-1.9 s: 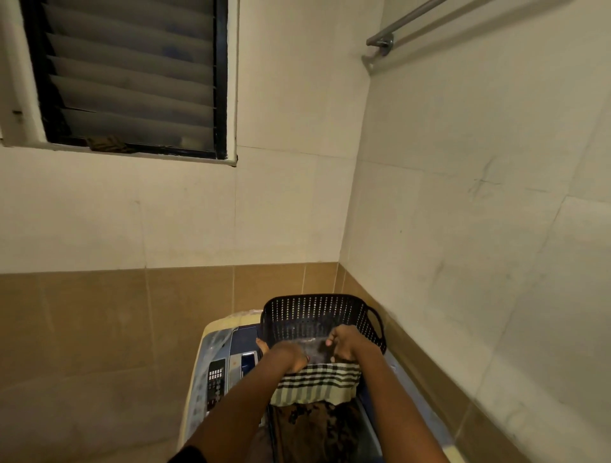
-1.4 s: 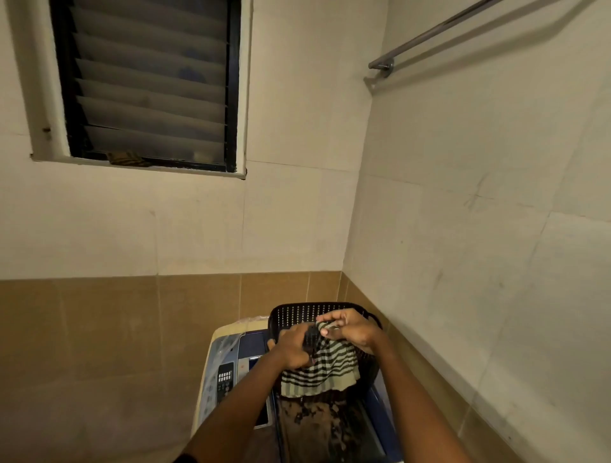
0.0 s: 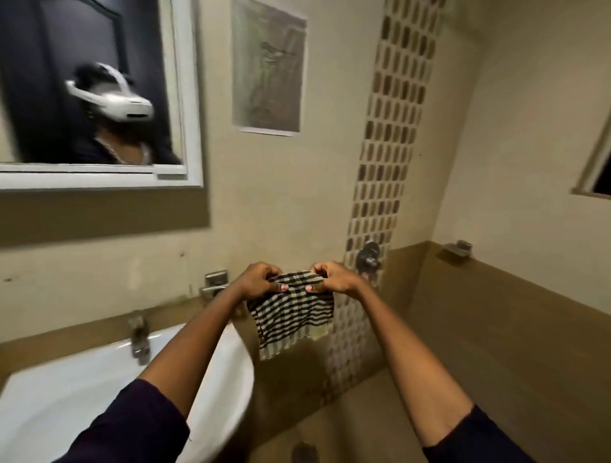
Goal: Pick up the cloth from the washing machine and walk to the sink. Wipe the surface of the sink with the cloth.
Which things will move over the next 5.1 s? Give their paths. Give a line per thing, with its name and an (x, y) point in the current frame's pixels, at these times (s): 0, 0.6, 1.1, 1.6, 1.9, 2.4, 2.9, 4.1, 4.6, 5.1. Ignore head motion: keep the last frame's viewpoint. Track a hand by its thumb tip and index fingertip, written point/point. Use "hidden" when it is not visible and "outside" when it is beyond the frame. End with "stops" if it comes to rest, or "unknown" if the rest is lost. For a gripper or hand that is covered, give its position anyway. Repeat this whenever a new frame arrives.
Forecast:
black and cream checkered cloth: (292, 311) (231, 370) (228, 383) (228, 367) (216, 344) (173, 345) (172, 347) outside outside outside
left hand: (284, 289)/(282, 285) (213, 343)/(217, 345) (222, 352)/(224, 355) (209, 350)/(208, 339) (145, 365)/(155, 349) (72, 384)/(80, 370) (60, 404)/(63, 391) (56, 420)/(39, 407) outside outside
right hand: (308, 291)/(311, 285) (239, 333)/(237, 336) unknown

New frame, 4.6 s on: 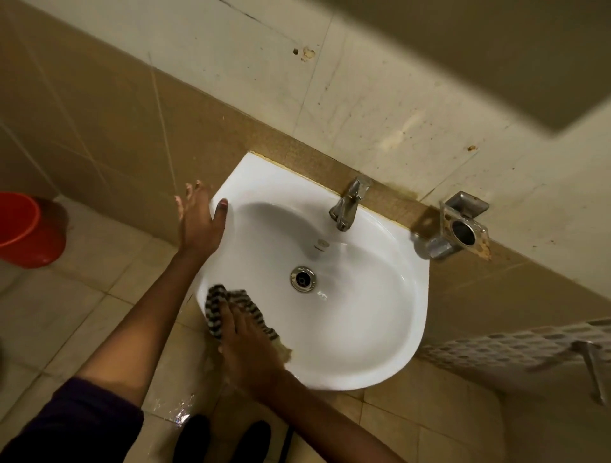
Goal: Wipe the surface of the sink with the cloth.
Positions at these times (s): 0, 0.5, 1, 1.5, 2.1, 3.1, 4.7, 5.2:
black and cream checkered cloth: (241, 318) (212, 222) (277, 186) (309, 213) (243, 263) (280, 304) (249, 273) (310, 322)
left hand: (224, 199)/(208, 187) (178, 185)/(173, 184) (241, 230)/(228, 198) (242, 227)/(228, 197) (244, 222)/(226, 193) (247, 225)/(230, 197) stops
right hand: (222, 342)/(224, 295) (194, 222)/(196, 209) (264, 188)/(279, 170) (299, 237)/(316, 209) (223, 267)/(219, 247) (272, 311)/(266, 304) (239, 279)/(234, 258) (304, 331)/(291, 315)

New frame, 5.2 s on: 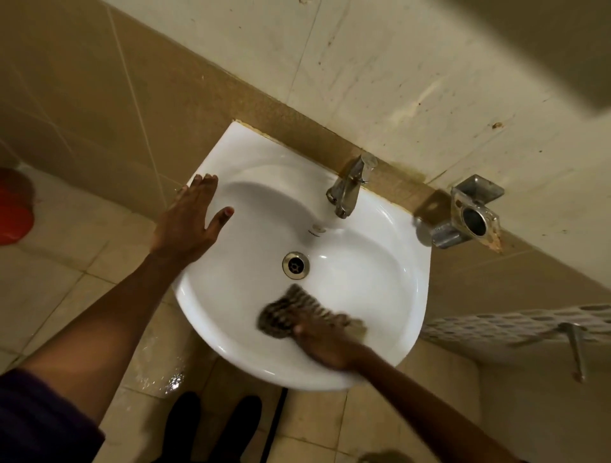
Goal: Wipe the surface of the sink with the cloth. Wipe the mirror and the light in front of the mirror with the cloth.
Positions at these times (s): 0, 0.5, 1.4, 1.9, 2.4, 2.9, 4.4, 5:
black and cream checkered cloth: (304, 315) (228, 305) (319, 368) (400, 309) (352, 312) (494, 275) hidden hidden
left hand: (229, 208)/(211, 176) (226, 207)/(211, 174) (225, 208)/(212, 180) (314, 274)/(314, 282) (382, 279)/(386, 277) (536, 218)/(544, 163) unknown
right hand: (297, 325)/(283, 307) (237, 317)/(242, 300) (331, 395)/(299, 394) (420, 324)/(394, 313) (357, 358)/(358, 325) (543, 198)/(570, 170) unknown

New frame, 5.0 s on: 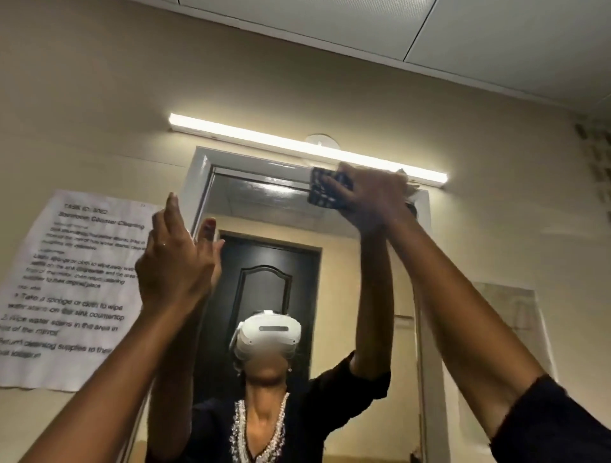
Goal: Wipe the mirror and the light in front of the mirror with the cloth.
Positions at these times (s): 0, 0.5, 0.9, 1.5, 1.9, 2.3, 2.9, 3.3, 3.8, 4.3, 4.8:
black and cream checkered cloth: (348, 188) (401, 205) (400, 194) (217, 166) (203, 204) (198, 225) (272, 183) (259, 297) (243, 216) (399, 245) (382, 259)
left hand: (213, 220)/(174, 193) (218, 220)/(173, 200) (214, 217)/(175, 198) (205, 216)/(153, 181) (173, 211)/(141, 186) (116, 247)/(123, 209) (127, 254)/(138, 233) (180, 231)/(176, 211) (214, 265)/(192, 219) (214, 270)/(189, 222) (210, 270)/(191, 225)
right hand: (325, 177)/(342, 184) (406, 209)/(418, 186) (411, 196)/(405, 182) (194, 176)/(193, 135) (176, 234)/(170, 216) (145, 252)/(153, 243) (241, 193)/(240, 164) (231, 315)/(217, 280) (212, 231)/(208, 202) (370, 249)/(383, 219) (348, 257)/(359, 227)

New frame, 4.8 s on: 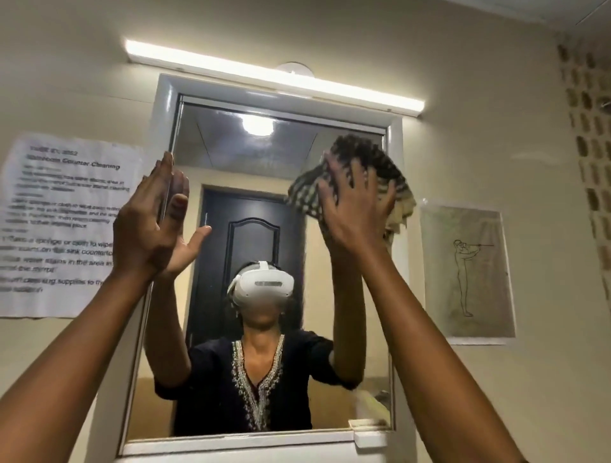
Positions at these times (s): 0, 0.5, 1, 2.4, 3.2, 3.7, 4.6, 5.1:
black and cream checkered cloth: (355, 181) (277, 295) (211, 243) hidden (250, 355) (351, 227) (372, 362) (347, 437)
left hand: (190, 197)/(165, 153) (181, 190)/(165, 155) (160, 182)/(177, 162) (78, 293)/(98, 255) (203, 375)/(152, 328) (212, 384)/(174, 332) (212, 383)/(186, 331) (213, 384)/(184, 332)
right hand: (323, 181)/(333, 152) (250, 313)/(239, 281) (166, 270)/(171, 238) unknown

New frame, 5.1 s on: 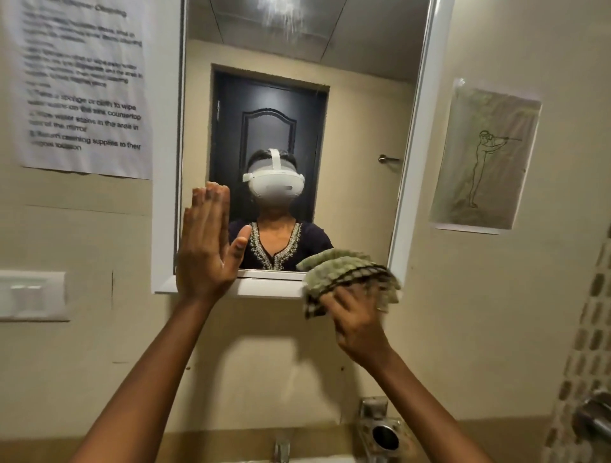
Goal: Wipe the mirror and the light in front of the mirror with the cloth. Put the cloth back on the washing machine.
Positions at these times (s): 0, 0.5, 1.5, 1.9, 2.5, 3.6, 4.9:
black and cream checkered cloth: (348, 281) (292, 289) (379, 403) outside outside hidden hidden
left hand: (245, 226)/(217, 186) (244, 228)/(217, 185) (360, 432)/(348, 390) outside outside unknown
right hand: (337, 308)/(321, 291) (296, 313)/(285, 311) (392, 447)/(375, 425) outside outside unknown

